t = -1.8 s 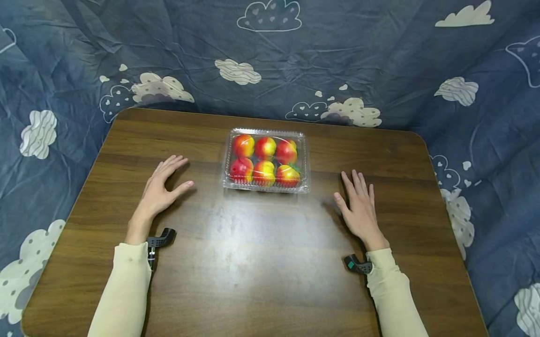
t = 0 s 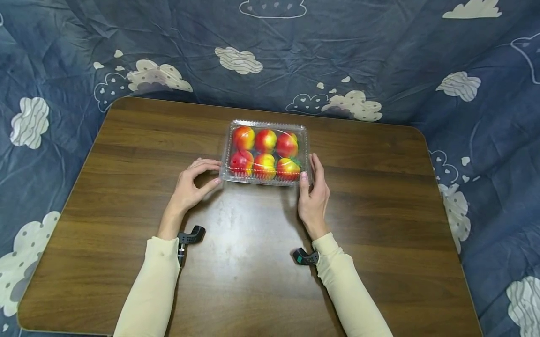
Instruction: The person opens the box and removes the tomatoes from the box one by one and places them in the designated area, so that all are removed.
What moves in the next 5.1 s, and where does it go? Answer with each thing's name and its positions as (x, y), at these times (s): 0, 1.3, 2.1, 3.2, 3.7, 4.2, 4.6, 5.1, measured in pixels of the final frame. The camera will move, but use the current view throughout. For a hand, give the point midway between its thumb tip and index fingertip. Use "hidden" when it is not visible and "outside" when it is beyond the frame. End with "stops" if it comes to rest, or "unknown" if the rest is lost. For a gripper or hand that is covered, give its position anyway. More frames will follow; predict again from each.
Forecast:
right hand: (316, 163) (314, 165) (295, 164) (272, 167) stops

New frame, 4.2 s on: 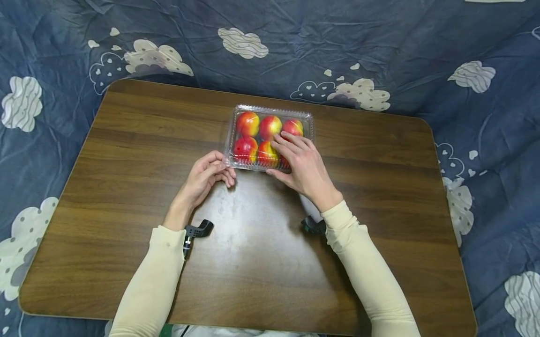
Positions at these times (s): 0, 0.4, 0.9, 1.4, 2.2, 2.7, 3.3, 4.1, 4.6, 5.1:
right hand: (277, 158) (276, 157) (276, 156) (276, 157) (277, 154) (278, 147) (286, 132) (312, 100) (323, 98) (324, 107)

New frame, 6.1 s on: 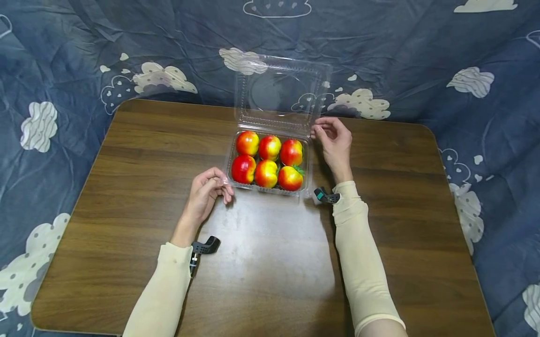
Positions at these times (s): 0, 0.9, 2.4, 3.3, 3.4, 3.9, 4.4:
clear plastic clamshell box: (268, 160) (268, 165) (269, 170) stops
left hand: (233, 183) (232, 191) (233, 190) (230, 171) (230, 168) (235, 161) (237, 161)
right hand: (323, 125) (320, 129) (321, 142) (322, 156) (322, 158) (321, 164) (321, 165)

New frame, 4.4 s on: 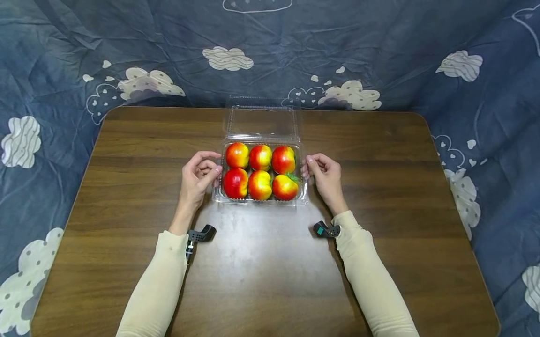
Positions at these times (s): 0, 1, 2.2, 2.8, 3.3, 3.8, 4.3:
right hand: (313, 161) (310, 163) (287, 187) stops

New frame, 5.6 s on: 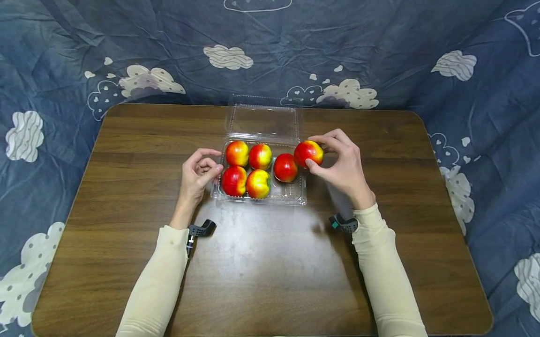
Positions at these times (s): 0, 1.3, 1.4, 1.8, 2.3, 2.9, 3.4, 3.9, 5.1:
red and yellow tomato: (309, 154) (332, 136) (332, 137) (328, 137) (330, 137) (329, 136) (328, 134) (333, 135) (334, 135)
right hand: (315, 150) (336, 135) (335, 136) (327, 139) (334, 134) (334, 135) (334, 134) (336, 132) (341, 130)

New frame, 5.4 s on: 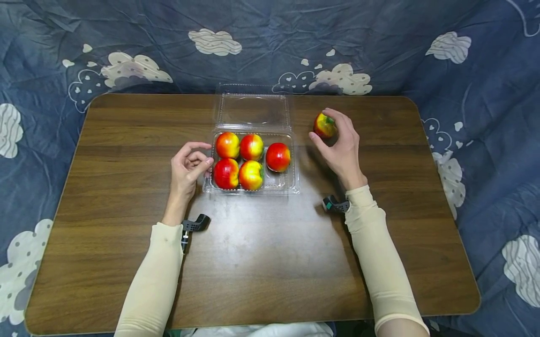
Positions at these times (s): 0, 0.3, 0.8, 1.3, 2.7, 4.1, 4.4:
red and yellow tomato: (278, 157) (278, 157) (278, 157) (278, 157) (278, 153) (302, 133) (311, 129)
right hand: (324, 123) (315, 131) (298, 142) (286, 155) (285, 153) (312, 131) (318, 126)

